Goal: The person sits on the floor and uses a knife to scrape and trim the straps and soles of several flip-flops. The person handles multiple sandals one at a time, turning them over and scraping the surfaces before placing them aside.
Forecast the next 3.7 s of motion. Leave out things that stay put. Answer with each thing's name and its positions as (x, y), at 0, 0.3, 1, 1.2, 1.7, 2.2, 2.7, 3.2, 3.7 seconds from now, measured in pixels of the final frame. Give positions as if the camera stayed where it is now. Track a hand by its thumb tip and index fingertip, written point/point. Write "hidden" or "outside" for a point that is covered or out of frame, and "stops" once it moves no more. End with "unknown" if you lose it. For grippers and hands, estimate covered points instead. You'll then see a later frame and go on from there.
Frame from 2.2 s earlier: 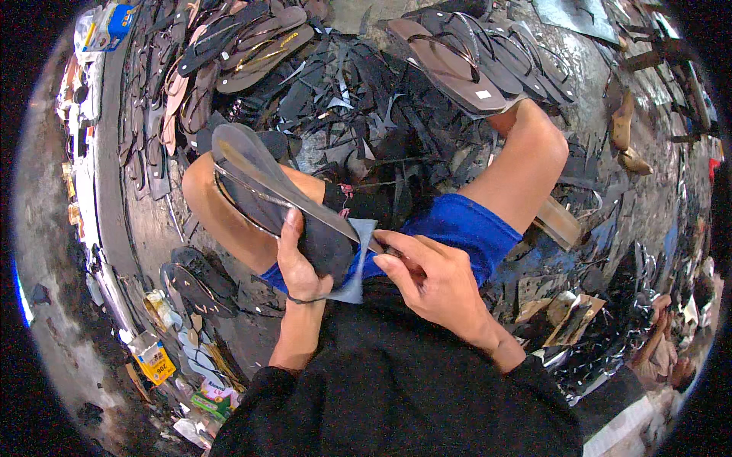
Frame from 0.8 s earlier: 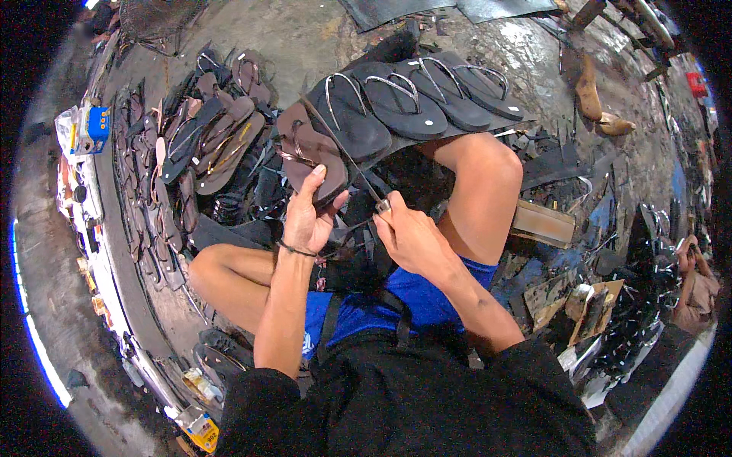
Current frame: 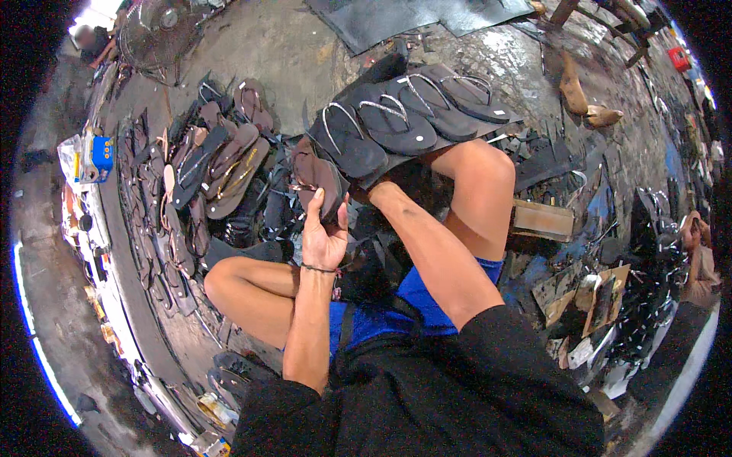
long knife with wooden handle: (324, 171) (314, 167) (323, 340) (310, 335) (275, 310) (305, 350) (279, 325) (341, 268) (337, 307)
brown flip-flop with glossy strap: (317, 177) (265, 234) (272, 368) (278, 367) (230, 359) (280, 382) (266, 373) (238, 275) (264, 296)
left hand: (319, 191)/(325, 185) (306, 296)/(281, 263) (215, 335)/(223, 320) (228, 332)/(236, 316) (212, 336)/(210, 308) (288, 369)/(278, 345) (275, 365)/(251, 326) (258, 277)/(260, 260) (288, 319)/(293, 298)
right hand: (332, 180)/(345, 176) (297, 169)/(307, 176) (381, 354)/(370, 337) (369, 348)/(359, 332) (344, 319)/(330, 303) (368, 353)/(356, 335) (304, 328)/(292, 310) (401, 304)/(400, 281) (383, 328)/(383, 309)

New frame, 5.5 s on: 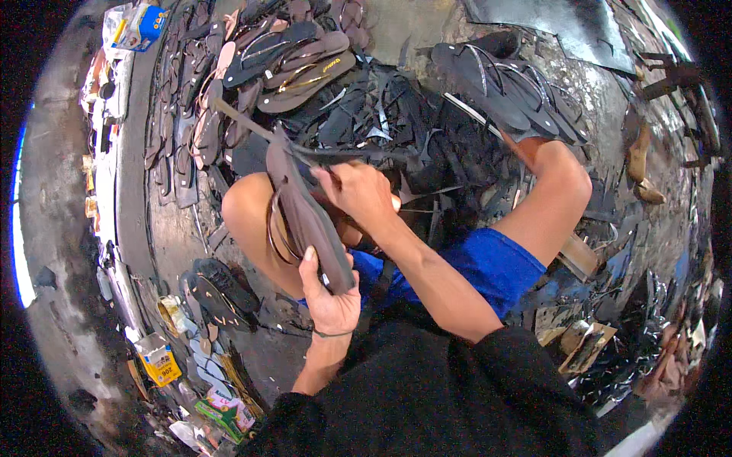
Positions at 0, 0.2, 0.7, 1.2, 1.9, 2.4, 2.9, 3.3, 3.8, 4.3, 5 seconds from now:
long knife with wooden handle: (292, 149) (314, 111) (362, 171) (354, 257) (283, 167) (347, 168) (432, 138) (438, 204) (416, 205) (401, 232) (376, 230)
brown flip-flop with glossy strap: (307, 217) (331, 243) (284, 266) (293, 288) (290, 222) (303, 174) (340, 203) (328, 183) (323, 174) (328, 206) (327, 215)
left hand: (302, 252)/(325, 242) (349, 291)/(348, 277) (244, 203)/(274, 203) (283, 259)/(295, 242) (319, 236)/(282, 182) (290, 167)/(316, 135) (367, 207)/(377, 192) (390, 197)/(391, 179) (318, 166)/(337, 151) (342, 212)/(358, 200) (339, 227)/(356, 208)
right hand: (325, 173)/(335, 172) (325, 160)/(336, 175) (430, 230)/(432, 199) (429, 282)/(425, 249) (379, 226)/(362, 140) (415, 235)/(439, 191) (402, 242)/(416, 214) (406, 223)/(422, 194) (454, 273)/(464, 250) (450, 281)/(459, 258) (422, 274)/(430, 251)

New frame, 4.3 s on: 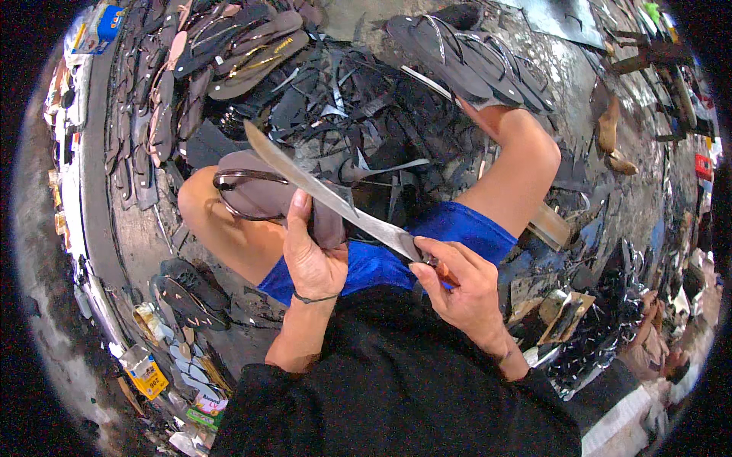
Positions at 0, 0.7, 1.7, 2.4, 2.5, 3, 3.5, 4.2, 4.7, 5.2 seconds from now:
long knife with wooden handle: (357, 217) (328, 217) (313, 178) (338, 103) (394, 88) (334, 130) (509, 121) (411, 105) (416, 123) (391, 79)
brown flip-flop with glossy strap: (274, 197) (272, 203) (277, 218) (284, 170) (288, 160) (256, 148) (304, 22) stops
black flip-flop with sparkly strap: (438, 57) (438, 57) (438, 57) (438, 57) (438, 57) (438, 57) (438, 57) (390, 55) (402, 71) (399, 74)
left hand: (293, 200)/(308, 186) (291, 218)/(308, 195) (316, 245)/(320, 223) (314, 187)/(324, 180) (301, 167)/(323, 161) (278, 137)/(318, 144) (471, 64)/(473, 77) (381, 68)/(392, 86) (394, 85)/(411, 99) (389, 87)/(404, 95)
right hand: (415, 265)/(422, 239) (382, 260)/(389, 235) (338, 252)/(341, 234) (319, 156)/(329, 158) (348, 142)/(348, 149) (330, 169)/(351, 154) (474, 178)/(478, 157) (412, 159)/(424, 155) (407, 143)/(419, 138) (396, 82)/(394, 85)

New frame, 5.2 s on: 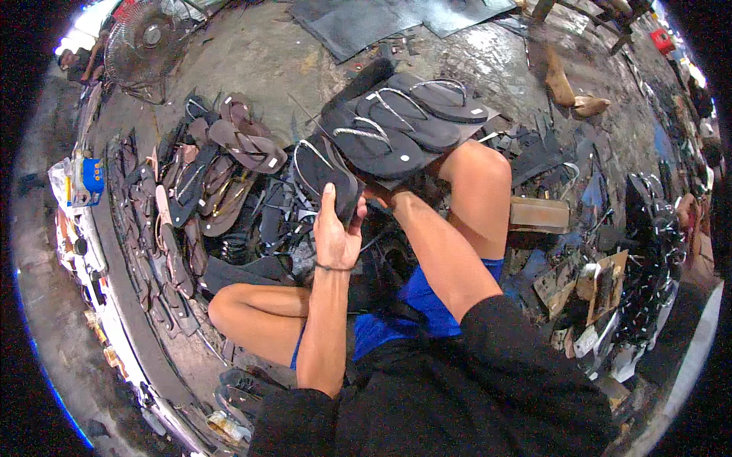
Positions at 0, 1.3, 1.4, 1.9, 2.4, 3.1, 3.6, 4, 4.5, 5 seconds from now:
long knife with wooden handle: (343, 160) (307, 326) (288, 315) (258, 229) (324, 340) (245, 314) (282, 328) (252, 326) (387, 234) (372, 295)
black flip-flop with sparkly strap: (326, 177) (262, 323) (258, 324) (307, 333) (266, 358) (263, 356) (276, 366) (274, 374) (225, 288) (262, 280)
left hand: (329, 186)/(345, 185) (280, 336)/(297, 330) (278, 333)/(299, 328) (327, 333)/(314, 317) (210, 336)/(226, 315) (212, 330)/(213, 314) (247, 340)/(237, 322) (261, 349)/(249, 322) (249, 282)/(246, 267) (274, 276)/(283, 259)
right hand: (347, 162)/(349, 164) (361, 338)/(350, 320) (340, 326)/(330, 309) (294, 292)/(307, 281) (389, 359)/(377, 340) (304, 329)/(290, 311) (346, 333)/(334, 313) (298, 329)/(294, 306) (396, 244)/(393, 220) (425, 330)/(421, 309)

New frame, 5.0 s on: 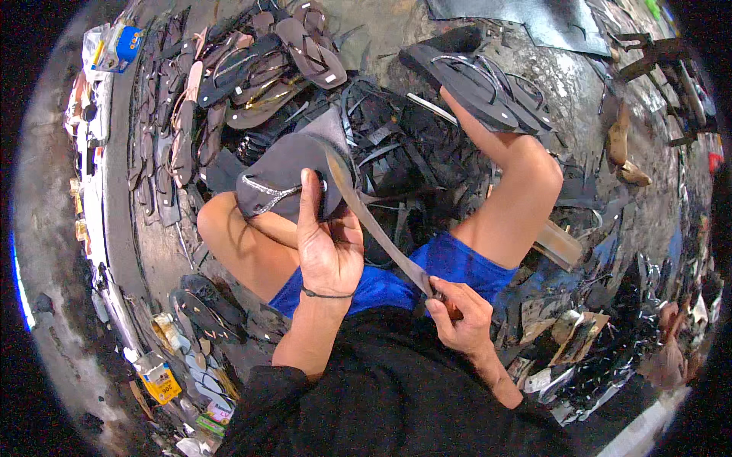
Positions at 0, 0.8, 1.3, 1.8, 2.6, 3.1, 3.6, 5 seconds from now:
long knife with wooden handle: (389, 246) (318, 238) (288, 173) (331, 270) (265, 253) (250, 193) (335, 252) hidden
black flip-flop with sparkly strap: (292, 181) (293, 263) (264, 280) (255, 312) (241, 339) (262, 216) (282, 232) hidden
black flip-flop with sparkly strap: (471, 91) (471, 91) (471, 91) (471, 91) (471, 91) (471, 91) (471, 91) (407, 87)
left hand: (299, 185)/(316, 171) (333, 298)/(333, 269) (223, 226)/(243, 213) (241, 270)/(257, 247) (298, 289)/(286, 241) (248, 208)/(273, 179) (289, 248)/(313, 226) (391, 100)/(395, 102)
right hand: (428, 302)/(434, 279) (375, 266)/(368, 245) (351, 249)/(346, 212) (407, 297)/(404, 267) (298, 254)/(271, 234) (349, 234)/(334, 188) (395, 296)/(397, 272) (550, 289)/(564, 287)

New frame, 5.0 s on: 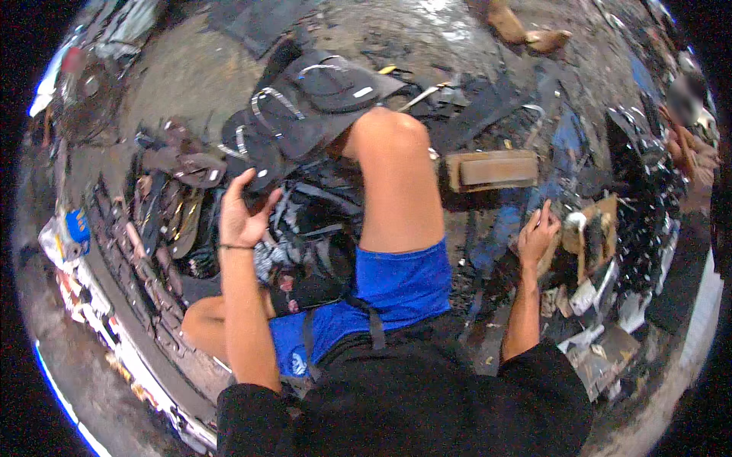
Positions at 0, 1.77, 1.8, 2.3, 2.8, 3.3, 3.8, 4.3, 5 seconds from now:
long knife with wooden handle: hidden (302, 178) (302, 178) (300, 172) (275, 187) (244, 208) (295, 342) (216, 343) (284, 261)
black flip-flop with sparkly strap: (252, 151) (250, 169) (250, 169) (251, 163) (251, 202) (210, 375) (245, 374) (240, 378) (195, 282)
left hand: (247, 171)/(255, 167) (263, 186)/(269, 181) (262, 187)/(269, 182) (264, 182)/(268, 175) (265, 230)/(270, 214) (164, 391)/(162, 372) (202, 355)/(207, 340) (218, 358)/(214, 333) (219, 280)/(221, 268)
right hand: (534, 212)/(548, 201) (316, 205)/(331, 205) (314, 202)/(329, 204) (317, 190)/(326, 188) (253, 163)/(268, 157) (266, 223)/(262, 207) (352, 348)/(335, 333) (259, 344)/(244, 324) (344, 298)/(337, 273)

